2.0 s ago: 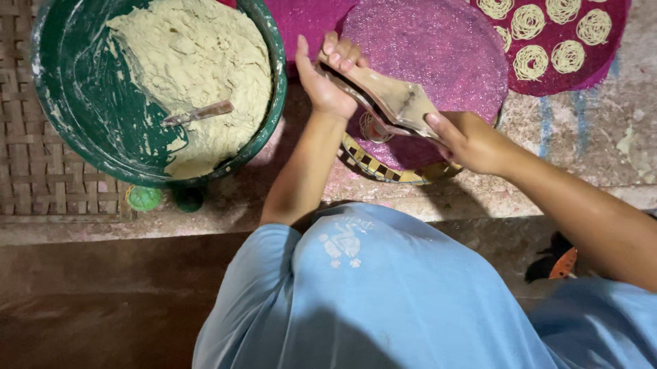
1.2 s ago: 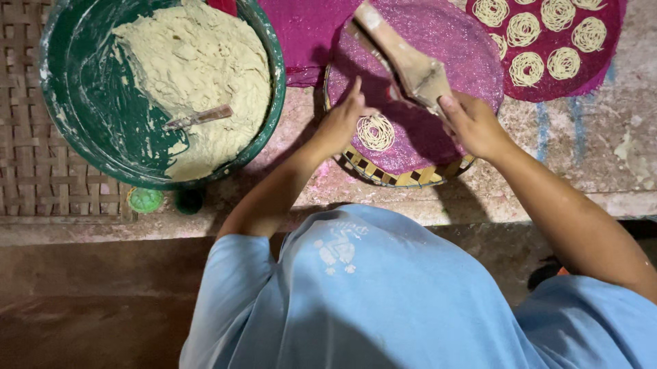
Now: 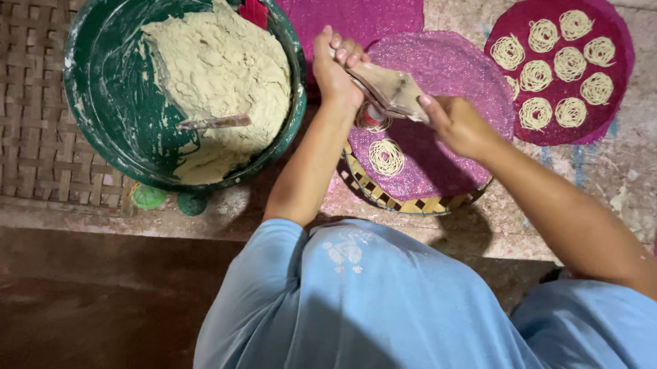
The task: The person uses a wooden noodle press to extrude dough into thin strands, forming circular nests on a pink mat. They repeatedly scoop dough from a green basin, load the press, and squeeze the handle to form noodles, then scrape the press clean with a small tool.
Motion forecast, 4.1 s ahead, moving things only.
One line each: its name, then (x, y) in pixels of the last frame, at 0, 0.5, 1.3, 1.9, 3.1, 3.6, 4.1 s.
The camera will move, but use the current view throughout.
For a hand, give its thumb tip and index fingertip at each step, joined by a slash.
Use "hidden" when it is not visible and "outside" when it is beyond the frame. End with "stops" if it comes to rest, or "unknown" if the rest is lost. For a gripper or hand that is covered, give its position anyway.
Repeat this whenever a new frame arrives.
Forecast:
wooden noodle press: (390, 93) (405, 74) (446, 63) (331, 274) (106, 94) (109, 110) (111, 103)
small wooden spatula: (216, 123) (216, 123) (216, 123) (216, 123) (195, 124) (207, 122) (238, 162)
left hand: (326, 26)/(333, 48) (332, 39)/(372, 51) (375, 100)/(377, 54) (341, 259)/(365, 237) (135, 113)/(119, 97) (141, 113)/(108, 88) (143, 105)/(106, 81)
right hand: (423, 96)/(426, 114) (444, 88)/(445, 105) (476, 92)/(463, 121) (404, 289)/(428, 242) (237, 129)/(227, 104) (250, 129)/(245, 121) (273, 174)/(264, 167)

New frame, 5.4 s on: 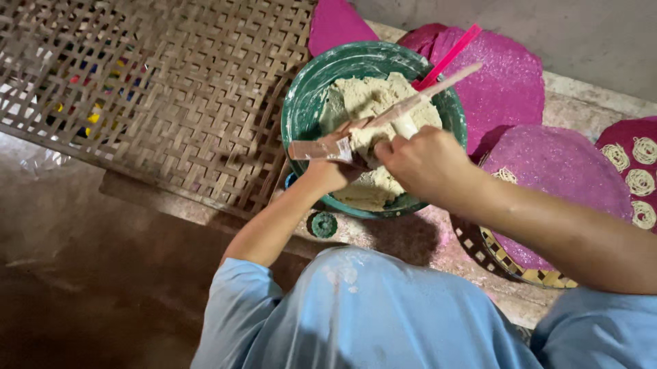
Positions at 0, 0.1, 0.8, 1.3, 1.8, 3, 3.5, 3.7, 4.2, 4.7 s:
wooden noodle press: (357, 138) (350, 137) (336, 131) (332, 111) (348, 101) (503, 294) (633, 271) outside (646, 259) (564, 257)
small wooden spatula: (374, 157) (376, 151) (392, 135) (393, 102) (407, 125) (381, 176) stops
round light pink mesh mat: (554, 195) (554, 195) (554, 195) (554, 195) (554, 195) (554, 195) (554, 195) (536, 197) (523, 213) (563, 209)
round woven bamboo tray: (549, 210) (549, 210) (549, 210) (549, 210) (549, 210) (549, 210) (549, 210) (528, 206) (529, 219) (569, 219)
left hand: (374, 158)/(376, 138) (360, 149)/(359, 135) (353, 136)/(358, 114) (347, 123)/(344, 90) (364, 115)/(357, 65) (477, 291)/(492, 268) (572, 230)/(595, 203) (514, 136)/(498, 124) (470, 230)/(459, 207) (524, 162)/(562, 153)
right hand: (404, 156)/(393, 147) (411, 157)/(399, 148) (451, 146)/(443, 142) (429, 139)/(424, 117) (415, 146)/(412, 123) (550, 334)/(566, 341) (638, 353)/(593, 281) (656, 349)/(623, 289) (624, 320)/(599, 268) (616, 290)/(534, 293)

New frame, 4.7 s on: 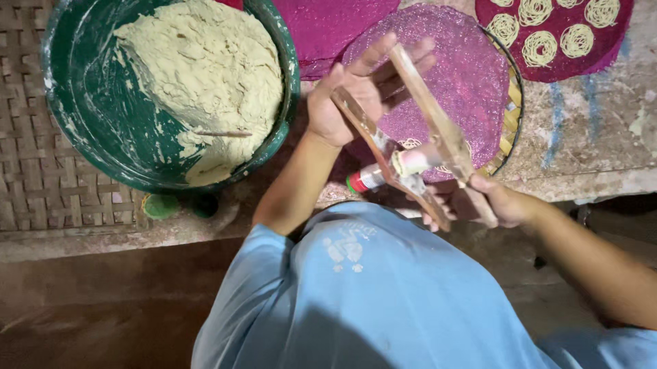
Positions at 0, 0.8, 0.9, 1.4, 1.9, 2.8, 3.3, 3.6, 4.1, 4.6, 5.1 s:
wooden noodle press: (419, 156) (414, 103) (417, 92) (420, 82) (422, 73) (400, 59) (406, 47) (408, 34) (456, 14) (522, 111) (554, 166)
round light pink mesh mat: (426, 92) (426, 92) (426, 92) (426, 92) (426, 92) (426, 92) (426, 92) (426, 92) (418, 99) (422, 107) (419, 108)
round noodle nest: hidden hidden hidden hidden hidden (370, 84) (370, 84) (370, 84) (370, 84) (371, 125) (370, 141)
left hand: (331, 65)/(381, 29) (321, 41)/(346, 37) (320, 28)/(346, 24) (329, 4)/(355, 8) (365, 93)/(363, 63) outside outside outside (345, 64)/(347, 33) (349, 139)/(353, 103) (369, 131)/(365, 120)
right hand: (474, 171)/(419, 194) (459, 125)/(458, 159) (458, 117)/(457, 151) (460, 108)/(457, 138) (459, 107)/(442, 118) (440, 66)/(438, 105) (446, 59)/(452, 96) (444, 47)/(447, 80) (490, 41)/(460, 70) (541, 172)/(496, 141) (563, 226)/(516, 185)

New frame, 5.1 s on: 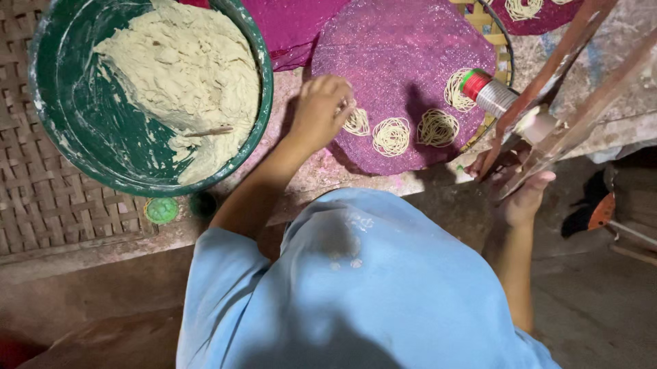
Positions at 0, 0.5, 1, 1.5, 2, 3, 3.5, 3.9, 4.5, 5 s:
wooden noodle press: (544, 118) (544, 117) (498, 85) (384, 84) (370, 72) (401, 41) (363, 29) (358, 16) (361, 5) outside
left hand: (352, 112)/(347, 101) (365, 132)/(369, 97) (244, 79)/(244, 52) (277, 24)/(303, 40) (266, 20)/(295, 38) (347, 83)/(330, 52) outside outside outside (332, 45)/(315, 10)
right hand: (559, 179)/(508, 144) (555, 178)/(503, 138) (528, 138)/(482, 115) (427, 90)/(437, 120) (407, 83)/(420, 106) (435, 62)/(434, 85) (400, 32)/(407, 56) (392, 21)/(405, 33) (400, 12)/(409, 29) outside/(418, 12)

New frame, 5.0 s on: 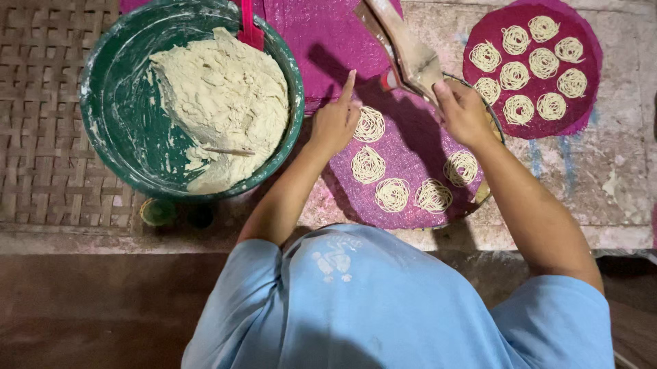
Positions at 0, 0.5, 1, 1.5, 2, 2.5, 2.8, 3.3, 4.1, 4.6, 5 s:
wooden noodle press: (413, 64) (318, 162) (228, 290) (207, 141) (175, 102) (123, 121) (133, 122) (148, 110) (179, 118) (191, 118) (162, 123)
small wooden spatula: (229, 152) (229, 152) (229, 152) (229, 152) (229, 152) (213, 134) (236, 154) (213, 137) (141, 127) (156, 122) (142, 132)
left hand: (358, 106)/(350, 75) (355, 179)/(375, 153) (212, 251)/(237, 238) (202, 167)/(224, 164) (177, 141)/(192, 148) (150, 119)/(134, 104) (158, 120)/(128, 92) (172, 119)/(148, 85) (199, 131)/(171, 95) (203, 137)/(196, 111) (182, 141)/(166, 106)
right hand: (439, 85)/(435, 99) (385, 219)/(403, 152) (284, 303)/(304, 291) (255, 104)/(236, 89) (222, 93)/(215, 89) (247, 145)/(235, 144) (270, 166)/(278, 162) (259, 142)/(250, 131) (190, 116)/(184, 109) (222, 107)/(217, 108) (212, 118)/(225, 113)

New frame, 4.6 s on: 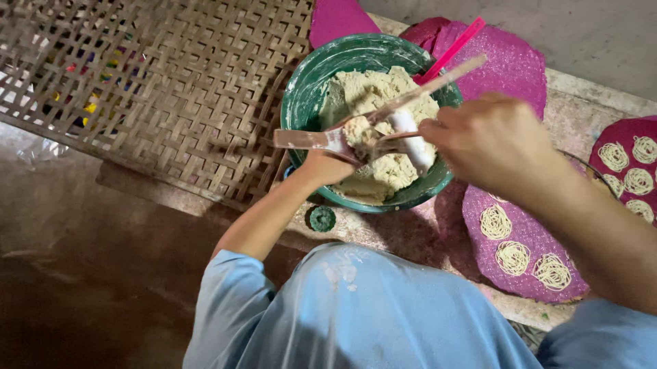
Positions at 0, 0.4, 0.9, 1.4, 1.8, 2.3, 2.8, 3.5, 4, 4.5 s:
wooden noodle press: (354, 133) (337, 131) (326, 129) (331, 120) (327, 92) (329, 77) (491, 196) (637, 271) (635, 246) (593, 224)
small wooden spatula: (398, 136) (391, 142) (384, 118) (376, 136) (354, 145) (368, 141) (379, 158) (392, 181) stops
left hand: (356, 151)/(361, 128) (346, 150)/(348, 118) (325, 136)/(336, 90) (335, 135)/(335, 117) (344, 105)/(319, 61) (337, 89)/(314, 49) (443, 227)/(456, 216) (590, 274)/(595, 261) (602, 180)/(642, 157) (541, 154)/(562, 158)
right hand: (450, 140)/(443, 139) (451, 147)/(459, 146) (451, 141)/(465, 140) (427, 151)/(414, 140) (382, 166)/(376, 141) (390, 161)/(384, 141) (600, 191)/(552, 126) outside outside/(611, 296) (630, 261)/(595, 288)

